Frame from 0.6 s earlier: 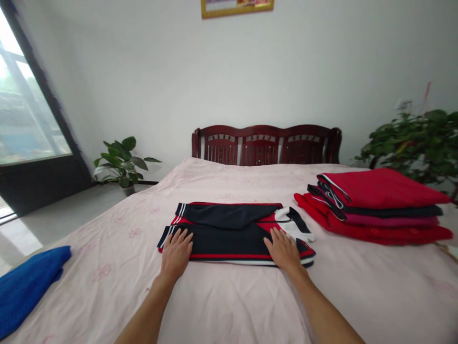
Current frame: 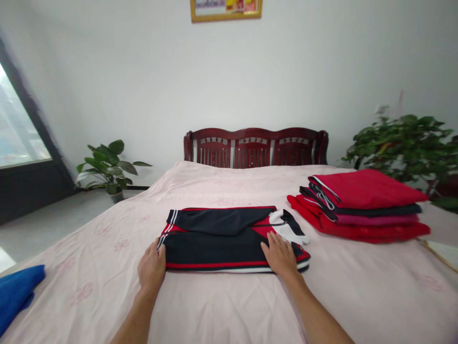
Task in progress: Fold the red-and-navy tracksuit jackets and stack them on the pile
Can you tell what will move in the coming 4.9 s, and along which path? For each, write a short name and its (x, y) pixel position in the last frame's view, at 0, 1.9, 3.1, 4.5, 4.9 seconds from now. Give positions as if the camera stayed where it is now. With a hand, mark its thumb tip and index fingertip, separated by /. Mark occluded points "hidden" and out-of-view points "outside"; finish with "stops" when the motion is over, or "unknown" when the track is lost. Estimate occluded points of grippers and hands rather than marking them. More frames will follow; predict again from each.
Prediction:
red-and-navy tracksuit jacket with white collar: (230, 240) (231, 240) (253, 237) stops
right hand: (264, 243)/(269, 233) (257, 248)/(251, 236) (223, 215)/(216, 220) (224, 211)/(225, 208) (241, 205)/(239, 203)

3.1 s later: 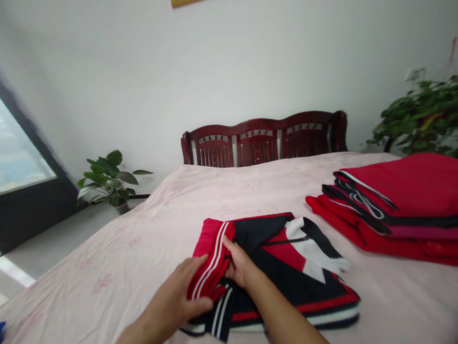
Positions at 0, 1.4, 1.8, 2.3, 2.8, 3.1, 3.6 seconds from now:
left hand: (207, 295)/(211, 255) (206, 282)/(213, 267) (264, 285)/(273, 273) (279, 285)/(289, 268) (253, 271)/(249, 252) (262, 294)/(257, 266) (216, 269)/(209, 261)
right hand: (224, 236)/(216, 241) (225, 228)/(226, 224) (247, 219)/(244, 216) (258, 220)/(254, 216) (239, 219)/(239, 207) (238, 233)/(241, 220) (258, 227)/(260, 217)

